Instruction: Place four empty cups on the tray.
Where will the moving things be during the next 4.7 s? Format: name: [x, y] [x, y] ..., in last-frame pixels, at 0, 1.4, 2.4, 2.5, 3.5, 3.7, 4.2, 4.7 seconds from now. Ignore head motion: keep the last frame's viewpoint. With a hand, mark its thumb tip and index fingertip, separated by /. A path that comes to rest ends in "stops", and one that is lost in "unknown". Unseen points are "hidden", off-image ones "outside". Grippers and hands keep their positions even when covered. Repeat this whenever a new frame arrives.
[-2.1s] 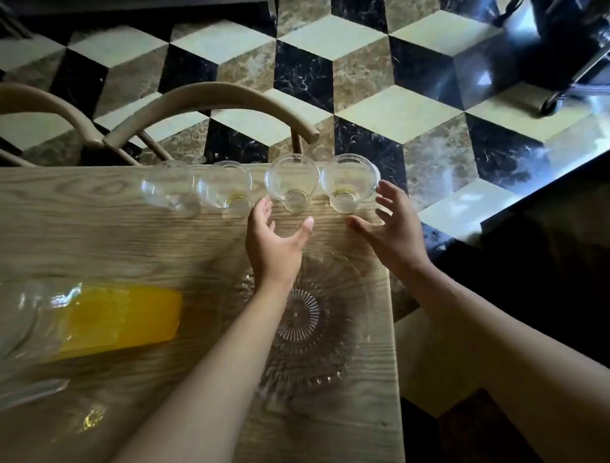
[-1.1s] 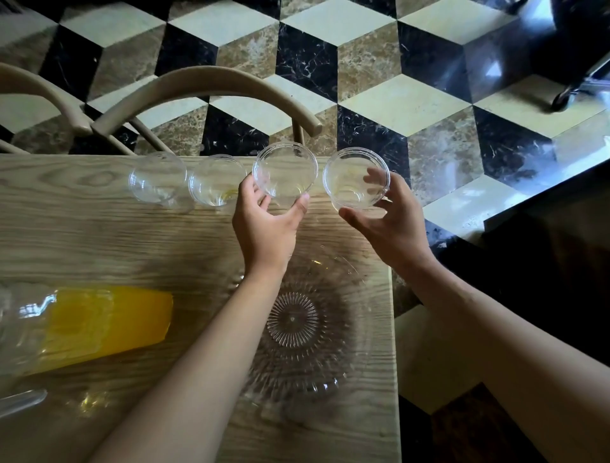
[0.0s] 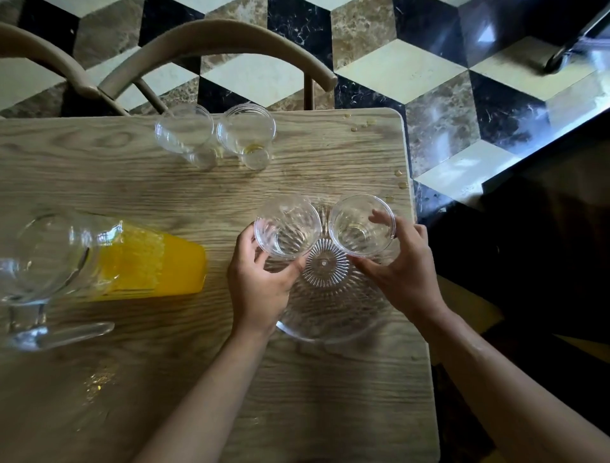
clear plastic cup: [248, 136] [248, 136] [248, 136] [248, 136] [251, 135] [251, 135] [241, 119] [263, 72]
clear plastic cup: [188, 136] [188, 136] [188, 136] [188, 136] [188, 136] [189, 133] [145, 101] [24, 4]
left hand: [308, 254]/[264, 221] [307, 291]/[217, 212] [32, 114]/outside [49, 108]/outside [209, 176]/[191, 124] [212, 171]/[195, 130] [178, 140]/[159, 99] [123, 98]/[77, 9]
right hand: [350, 259]/[373, 215] [349, 282]/[416, 157] [245, 155]/[287, 38] [247, 151]/[292, 53] [262, 170]/[265, 120] [263, 171]/[265, 123] [251, 156]/[260, 106] [267, 145]/[282, 47]

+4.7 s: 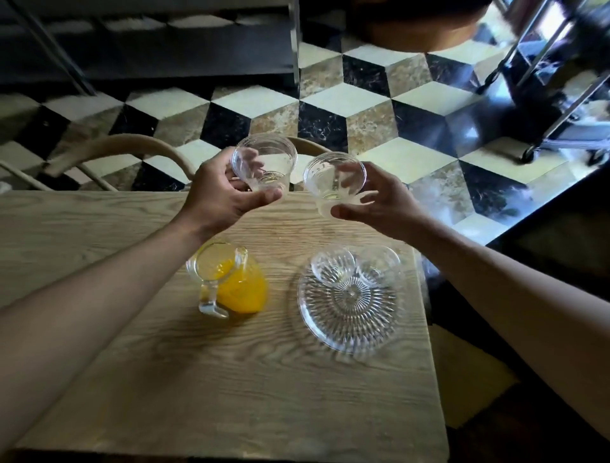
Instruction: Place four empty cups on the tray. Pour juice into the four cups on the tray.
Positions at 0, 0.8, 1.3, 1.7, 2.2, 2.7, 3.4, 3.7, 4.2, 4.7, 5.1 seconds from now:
clear plastic cup: [335, 181] [385, 296] [379, 310] [377, 308] stops
clear plastic cup: [265, 164] [320, 308] [327, 308] [327, 311] [329, 307] stops
left hand: [282, 191]/[258, 156] [341, 322]/[311, 288] [342, 327]/[312, 297] [340, 331]/[313, 301] [341, 329]/[315, 296] [341, 329]/[308, 296] [334, 374]/[285, 326] [301, 411]/[257, 367] [209, 379]/[183, 346] [220, 309]/[216, 255] [234, 307]/[239, 264]
right hand: [333, 210]/[338, 168] [377, 323]/[384, 279] [372, 336]/[386, 300] [370, 333]/[384, 299] [371, 333]/[385, 299] [375, 335]/[388, 301] [379, 377]/[407, 331] [345, 410]/[356, 369] [238, 341]/[242, 319] [224, 306]/[227, 301] [221, 303]/[221, 299]

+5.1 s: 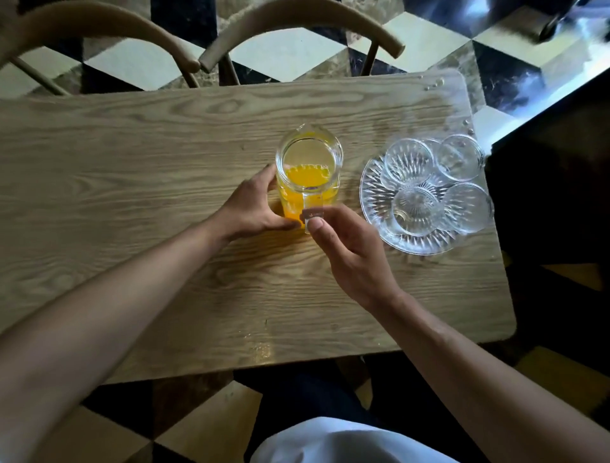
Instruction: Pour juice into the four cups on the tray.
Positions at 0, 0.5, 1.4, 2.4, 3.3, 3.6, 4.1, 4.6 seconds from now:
glass pitcher of orange juice: [309, 177] [306, 178] [428, 302] outside [590, 209] [576, 216] [561, 213] [558, 209]
left hand: [298, 225]/[291, 176] [305, 222]/[293, 175] [409, 317]/[367, 282] [577, 278]/[532, 241] [583, 235]/[524, 231] [579, 236]/[532, 233] [580, 224]/[525, 233] [583, 220]/[535, 227]
right hand: [315, 219]/[307, 216] [318, 215]/[309, 216] [495, 310]/[485, 340] outside outside [584, 169]/[594, 199] [562, 167]/[558, 192] [555, 162]/[556, 188]

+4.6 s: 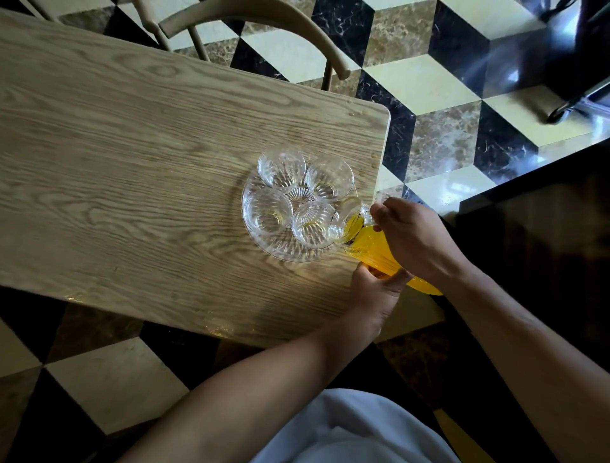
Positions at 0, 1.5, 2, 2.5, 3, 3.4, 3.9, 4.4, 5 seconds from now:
glass pitcher of orange juice: [380, 248] [380, 246] [381, 245] [382, 246] [383, 247] [383, 248] [385, 246] [376, 244] [396, 215]
left hand: [415, 271]/[391, 268] [422, 261]/[399, 274] [422, 261]/[397, 280] [423, 264]/[400, 282] [425, 267]/[406, 279] [427, 264]/[404, 280] [424, 263]/[398, 279] [409, 267]/[381, 270] [420, 240]/[401, 237]
right hand: [376, 201]/[379, 227] [358, 196]/[364, 220] [358, 196]/[364, 221] [359, 195]/[365, 221] [359, 196]/[366, 224] [359, 196]/[368, 225] [358, 191]/[367, 221] [363, 192]/[366, 215] [390, 159]/[390, 186]

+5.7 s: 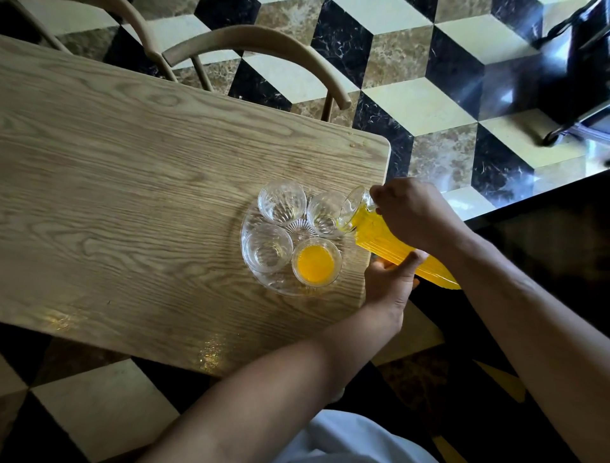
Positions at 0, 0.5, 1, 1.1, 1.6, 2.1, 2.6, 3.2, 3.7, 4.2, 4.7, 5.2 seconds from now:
glass pitcher of orange juice: [397, 240] [395, 236] [397, 236] [397, 235] [398, 235] [399, 235] [399, 233] [399, 234] [395, 233] [387, 222] [365, 212] [355, 212]
left hand: [430, 253]/[409, 263] [429, 248]/[407, 263] [431, 246]/[410, 262] [432, 245]/[411, 263] [434, 244]/[409, 262] [435, 243]/[408, 263] [437, 240]/[409, 262] [439, 242]/[409, 263] [428, 245]/[397, 261] [420, 236]/[387, 253] [398, 224]/[366, 246] [386, 216]/[363, 242]
right hand: [377, 185]/[381, 210] [369, 180]/[376, 205] [369, 181]/[381, 205] [369, 181]/[383, 206] [368, 178]/[382, 206] [373, 183]/[385, 200] [375, 178]/[382, 195] [373, 177]/[382, 198] [380, 177]/[382, 197] [376, 157]/[377, 182] [344, 148]/[349, 172] [326, 151]/[337, 175]

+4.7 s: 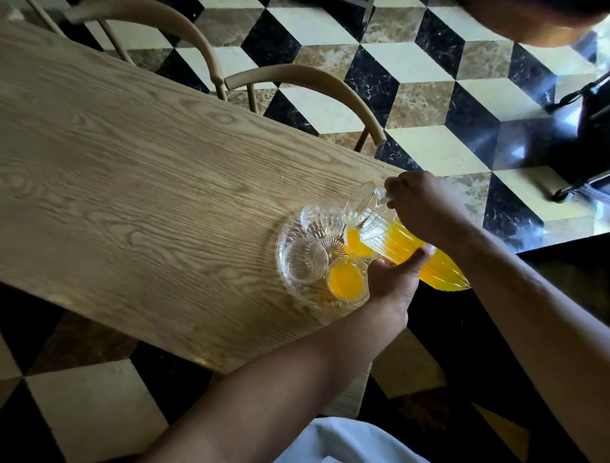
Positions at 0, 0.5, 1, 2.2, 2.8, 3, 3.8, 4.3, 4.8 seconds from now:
glass pitcher of orange juice: [403, 238] [395, 236] [390, 235] [385, 233] [388, 233] [389, 234] [390, 233] [393, 241] [386, 271]
left hand: [430, 253]/[399, 270] [425, 243]/[396, 266] [421, 235]/[397, 265] [418, 231]/[400, 259] [423, 231]/[409, 258] [424, 233]/[411, 259] [422, 231]/[406, 256] [425, 246]/[396, 266] [420, 276]/[390, 291]
right hand: [394, 179]/[394, 200] [376, 179]/[382, 202] [366, 178]/[376, 200] [355, 175]/[367, 198] [358, 180]/[369, 198] [359, 180]/[368, 198] [364, 175]/[375, 196] [371, 176]/[374, 198] [363, 210]/[372, 231]

